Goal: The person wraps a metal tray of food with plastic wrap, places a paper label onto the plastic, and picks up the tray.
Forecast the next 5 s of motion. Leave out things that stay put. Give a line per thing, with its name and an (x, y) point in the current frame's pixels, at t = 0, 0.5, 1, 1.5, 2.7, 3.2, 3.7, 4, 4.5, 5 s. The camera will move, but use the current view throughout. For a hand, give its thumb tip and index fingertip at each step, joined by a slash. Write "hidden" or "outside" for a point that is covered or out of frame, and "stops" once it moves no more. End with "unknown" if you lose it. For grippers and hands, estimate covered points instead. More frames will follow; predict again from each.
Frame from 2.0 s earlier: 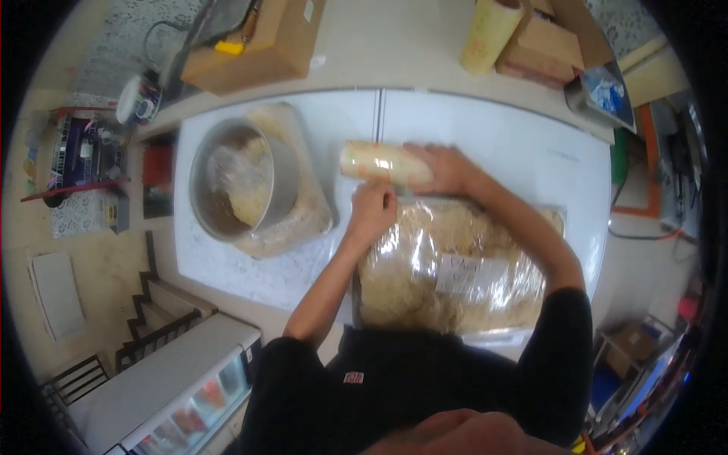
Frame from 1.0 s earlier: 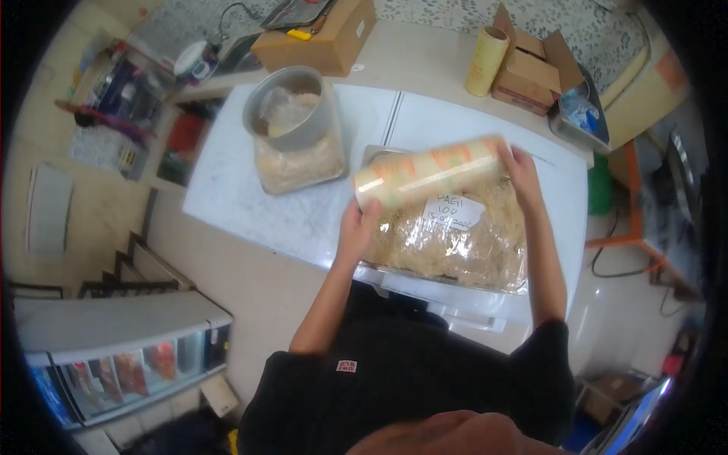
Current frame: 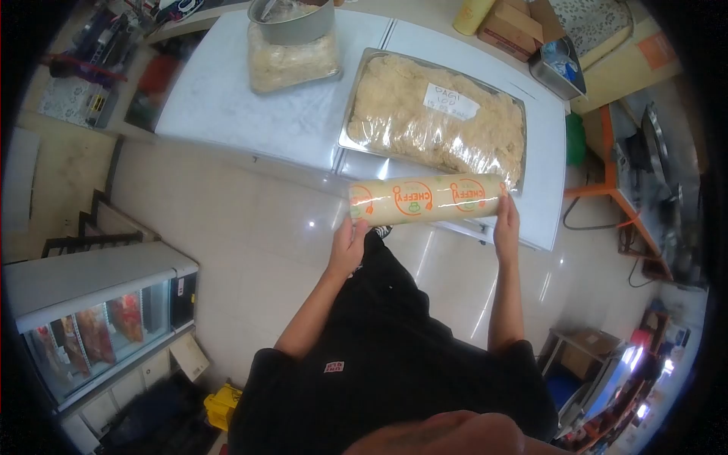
metal tray of food with paper label: (436, 119) (436, 119) (436, 119) (436, 119) (436, 119) (436, 119) (436, 119) (436, 119) (451, 95) outside
plastic wrap roll with orange logos: (427, 199) (423, 190) (411, 138) (377, 213) (402, 218) (408, 179) (418, 146) stops
left hand: (364, 220)/(366, 207) (363, 197)/(368, 192) (294, 141)/(308, 118) (301, 218)/(311, 205) (338, 225)/(347, 216) (357, 162)/(356, 157) (356, 131)/(345, 118) (358, 82)/(347, 75) (373, 53)/(373, 61) outside
right hand: (505, 197)/(497, 187) (489, 189)/(483, 186) (542, 167)/(518, 153) (455, 223)/(447, 214) (465, 221)/(466, 232) (468, 184)/(458, 183) (479, 162)/(485, 157) (529, 138)/(536, 136) (536, 114)/(529, 119) (625, 56)/(617, 52)

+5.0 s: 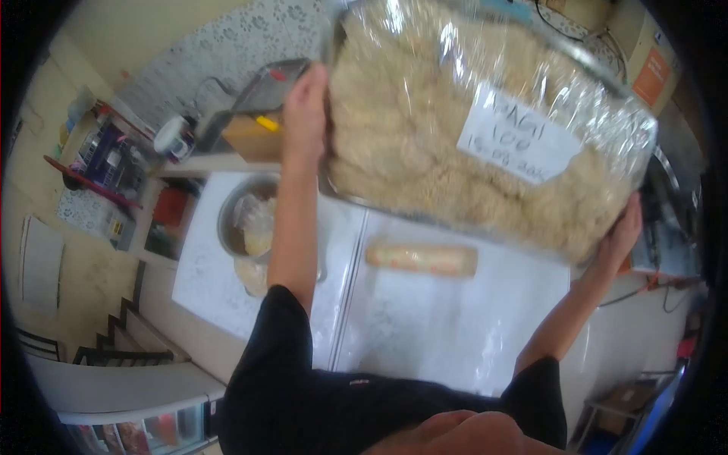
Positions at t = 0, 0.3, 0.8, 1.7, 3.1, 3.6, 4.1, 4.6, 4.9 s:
metal tray of food with paper label: (483, 131) (455, 234) (401, 348) (394, 357) (404, 326) (416, 302) stops
plastic wrap roll with orange logos: (421, 259) (421, 259) (421, 259) (398, 277) (410, 258) (422, 236) (450, 218) (425, 414) (420, 415)
left hand: (321, 72)/(338, 76) (276, 207)/(292, 208) (308, 311)/(315, 319) (398, 299)/(382, 301) (314, 312)/(321, 317) (381, 225)/(369, 224) (407, 202)/(404, 208) (354, 395)/(358, 388) (353, 396)/(359, 386)
right hand: (635, 196)/(625, 185) (604, 302)/(595, 285) (493, 353)/(482, 353) (418, 260)/(424, 227) (491, 369)/(478, 374) (486, 240)/(493, 241) (506, 211)/(497, 212) (497, 393)/(496, 382) (468, 404)/(470, 397)

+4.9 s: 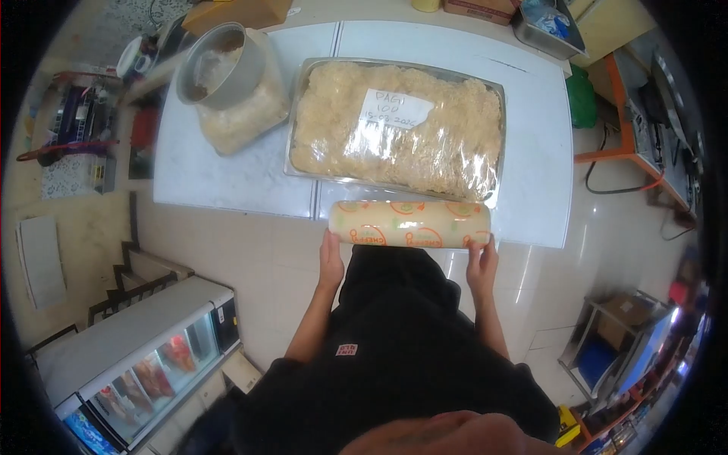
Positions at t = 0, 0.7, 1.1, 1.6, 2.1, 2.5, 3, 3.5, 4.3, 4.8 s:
metal tray of food with paper label: (396, 127) (396, 127) (393, 102) (388, 94) outside (347, 45) (381, 154) (382, 134) (399, 112) (395, 111)
plastic wrap roll with orange logos: (409, 224) (420, 138) (391, 30) (391, 30) (391, 30) (391, 30) (391, 30) (391, 30) (406, 51) (402, 35)
left hand: (332, 234)/(340, 222) (363, 181)/(364, 180) (307, 167)/(310, 178) (293, 105)/(302, 114) (215, 14)/(232, 14) (203, 103)/(223, 100) (269, 172)/(277, 184) (380, 95)/(373, 97) (389, 105)/(382, 105) (389, 104)/(381, 105)
right hand: (474, 240)/(475, 233) (475, 196)/(478, 196) (515, 149)/(516, 146) (496, 88)/(490, 97) outside (532, 30)/(520, 34) (508, 140)/(494, 147) (516, 124)/(506, 136) (420, 122)/(393, 108) (408, 120)/(385, 119)

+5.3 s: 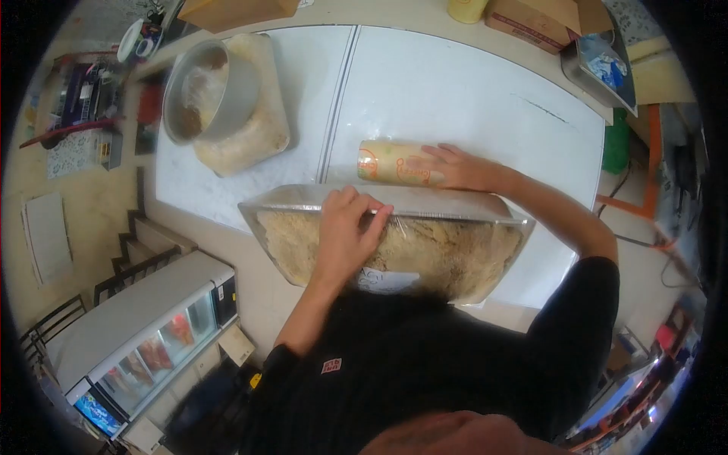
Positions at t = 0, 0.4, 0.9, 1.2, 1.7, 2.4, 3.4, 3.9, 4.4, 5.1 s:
metal tray of food with paper label: (389, 245) (386, 246) (388, 245) (387, 241) (394, 226) (393, 229) (393, 188) stops
plastic wrap roll with orange logos: (421, 166) (432, 169) (436, 168) (458, 152) (465, 148) (458, 144) (444, 143) (405, 342) (415, 356) (424, 316)
left hand: (386, 210)/(377, 212) (387, 206)/(378, 208) (387, 204)/(376, 205) (387, 198)/(376, 199) (404, 160)/(394, 162) (410, 161)/(395, 164) (349, 104)/(361, 105) (333, 320)/(336, 305) (370, 353)/(376, 343) (378, 296)/(386, 291)
right hand: (439, 189)/(418, 181) (464, 185)/(437, 148) (451, 184)/(435, 144) (460, 171)/(442, 119) (469, 170)/(448, 125) (519, 139)/(520, 129) (514, 172)/(526, 167) (477, 351)/(488, 355) (486, 355)/(493, 353) (497, 313)/(484, 312)

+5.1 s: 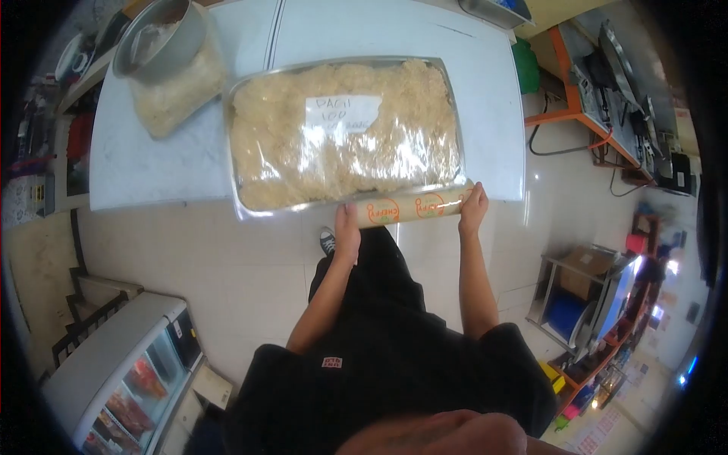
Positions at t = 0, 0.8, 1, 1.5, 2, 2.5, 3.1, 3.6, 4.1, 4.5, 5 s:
plastic wrap roll with orange logos: (409, 206) (449, 130) (488, 129) (475, 172) (429, 140) (436, 143) (443, 146) (443, 167) (458, 177) (448, 190) (526, 229)
left hand: (350, 205)/(356, 202) (380, 183)/(377, 176) (407, 216)/(406, 199) (417, 217)/(418, 205) (378, 156)/(373, 150) (384, 157)/(386, 159) (392, 166)/(381, 162) (410, 174)/(394, 174) (402, 158)/(387, 165) (373, 197)/(375, 203) (437, 205)/(426, 202)
right hand: (479, 184)/(466, 192) (488, 138)/(485, 149) (535, 141)/(533, 153) (511, 156)/(512, 155) (468, 112)/(465, 118) (460, 114)/(461, 119) (464, 118)/(466, 128) (458, 119)/(459, 120) (480, 129)/(464, 133) (455, 129)/(459, 140) (547, 210)/(541, 205)

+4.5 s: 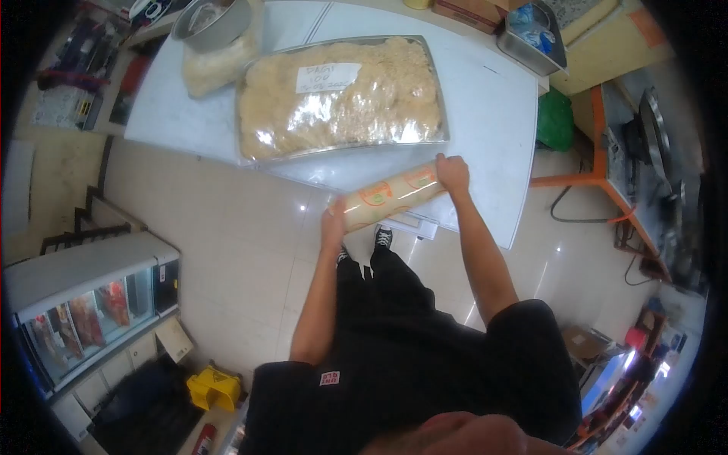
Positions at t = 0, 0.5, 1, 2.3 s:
plastic wrap roll with orange logos: (391, 196) (453, 249) (545, 175) outside
left hand: (340, 194)/(346, 204) (400, 220)/(395, 216) (367, 128)/(388, 124) (223, 158)/(215, 154)
right hand: (442, 153)/(448, 167) (510, 251)/(507, 245) (539, 211)/(532, 201) (440, 86)/(432, 93)

